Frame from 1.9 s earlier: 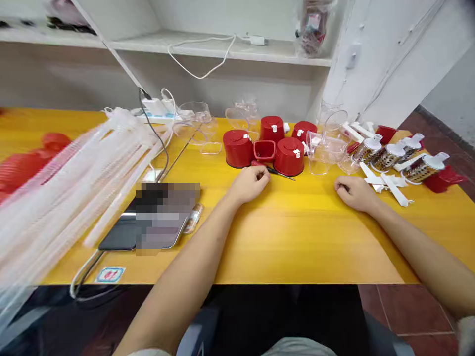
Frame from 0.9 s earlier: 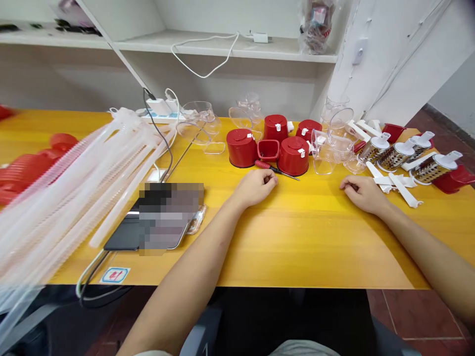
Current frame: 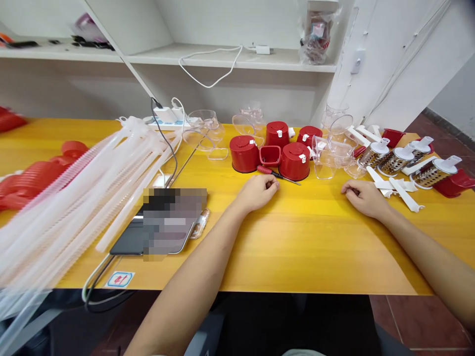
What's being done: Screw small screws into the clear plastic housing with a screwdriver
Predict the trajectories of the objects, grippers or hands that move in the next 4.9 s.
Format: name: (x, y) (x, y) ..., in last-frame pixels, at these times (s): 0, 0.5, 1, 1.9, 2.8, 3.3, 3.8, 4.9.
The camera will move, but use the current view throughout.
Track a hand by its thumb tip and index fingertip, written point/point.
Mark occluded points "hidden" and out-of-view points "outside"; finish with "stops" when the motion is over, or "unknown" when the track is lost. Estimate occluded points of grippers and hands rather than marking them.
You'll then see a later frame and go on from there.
clear plastic housing: (332, 157) (332, 157) (332, 157) (332, 157) (332, 157) (332, 157) (332, 157) (313, 203)
left hand: (277, 185)/(275, 191) (277, 185)/(274, 191) (277, 185)/(274, 192) (277, 185)/(275, 191) (278, 186)/(275, 192) (278, 185)/(275, 191) (280, 185)/(278, 188) (278, 192)/(296, 163)
right hand: (338, 193)/(342, 190) (339, 193)/(342, 191) (338, 193)/(342, 190) (339, 193)/(342, 190) (338, 192)/(342, 190) (339, 192)/(342, 189) (347, 167)/(351, 154) (332, 205)/(333, 166)

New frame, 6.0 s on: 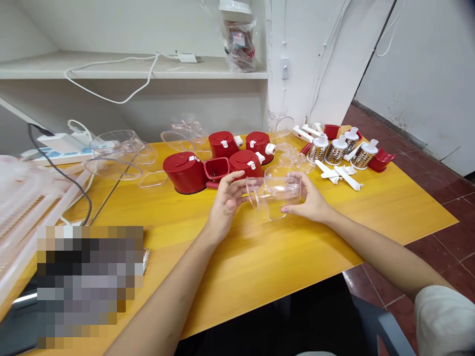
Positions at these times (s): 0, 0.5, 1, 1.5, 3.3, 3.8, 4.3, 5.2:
clear plastic housing: (273, 195) (262, 215) (262, 215) (265, 218) (271, 215) stops
clear plastic oval plate: hidden hidden hidden hidden hidden (307, 179) (311, 199) (313, 191)
left hand: (235, 200)/(243, 175) (214, 213)/(253, 192) (218, 218)/(255, 194) (224, 229)/(257, 198) (232, 235)/(259, 201) (235, 232)/(260, 200) (230, 229)/(259, 200) (235, 230)/(260, 201)
right hand: (283, 193)/(281, 179) (273, 216)/(272, 195) (274, 216)/(272, 195) (300, 159)/(304, 148) unknown

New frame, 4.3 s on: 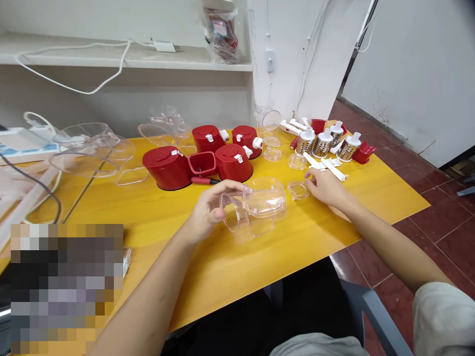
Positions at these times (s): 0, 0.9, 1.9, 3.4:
clear plastic oval plate: (298, 191) (301, 183) (268, 195) (268, 195)
left hand: (215, 219)/(245, 191) (220, 219)/(245, 192) (226, 218)/(246, 192) (203, 183)/(208, 172)
right hand: (300, 181)/(306, 176) (292, 193)/(295, 181) (273, 219)/(254, 197) (269, 210)/(261, 195)

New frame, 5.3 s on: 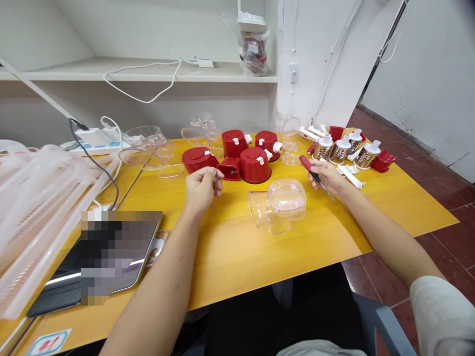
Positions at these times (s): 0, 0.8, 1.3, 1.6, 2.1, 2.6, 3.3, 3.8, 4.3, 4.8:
bunch of small screws: hidden hidden hidden hidden hidden (232, 180) (235, 185) (242, 192) stops
left hand: (218, 168)/(219, 178) (230, 176)/(231, 175) (220, 172)/(221, 161) (224, 171)/(224, 166) (225, 175)/(225, 170) (232, 183)/(226, 173) (231, 188)/(231, 162) (228, 179)/(220, 157) (229, 176)/(225, 160) (226, 188)/(230, 187)
right hand: (306, 161)/(300, 165) (296, 169)/(292, 174) (297, 168)/(292, 171) (298, 168)/(293, 171) stops

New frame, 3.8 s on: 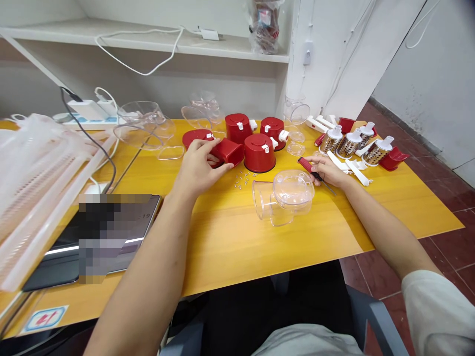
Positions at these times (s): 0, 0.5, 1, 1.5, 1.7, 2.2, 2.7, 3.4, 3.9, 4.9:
red-handled screwdriver: (314, 173) (315, 173) (314, 172) (313, 173) (314, 173) (371, 63) (291, 120) (290, 122) (288, 124) (286, 120)
small silver screw: hidden hidden (239, 186) (239, 186) (237, 185) (250, 160) (252, 161) (253, 163) (255, 164) (260, 164)
left hand: (230, 166)/(223, 142) (231, 163)/(228, 145) (228, 175)/(232, 174) (235, 187)/(235, 188) (233, 189)/(233, 190) (253, 159)/(244, 162) (263, 160)/(247, 166) (263, 163)/(249, 167) (262, 165)/(252, 168) (266, 165)/(255, 168)
right hand: (306, 162)/(300, 165) (305, 162)/(300, 165) (305, 162)/(300, 166) (305, 162)/(300, 166) (305, 160)/(299, 164) (373, 60)/(388, 26) (295, 115)/(301, 98) (294, 121)/(300, 100) (288, 126)/(293, 100) (284, 116)/(295, 73)

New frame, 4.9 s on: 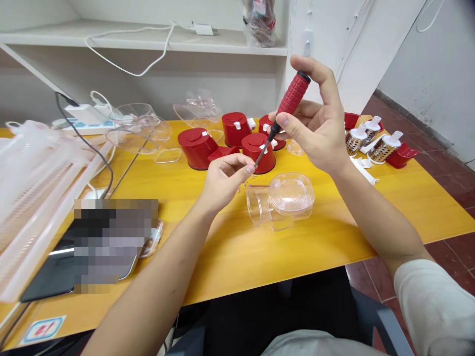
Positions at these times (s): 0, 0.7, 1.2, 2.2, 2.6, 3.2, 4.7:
red-handled screwdriver: (281, 119) (312, 94) (293, 111) (288, 117) (286, 120) (286, 121) (282, 121)
small silver screw: (254, 168) (280, 176) (276, 181) (278, 182) (279, 182) stops
left hand: (263, 168)/(251, 171) (239, 217)/(275, 178) unknown
right hand: (275, 114)/(289, 64) (308, 90)/(332, 15) (283, 103)/(299, 30) (286, 125)/(289, 48) (283, 128)/(281, 53) (282, 129)/(280, 55) (291, 106)/(270, 59)

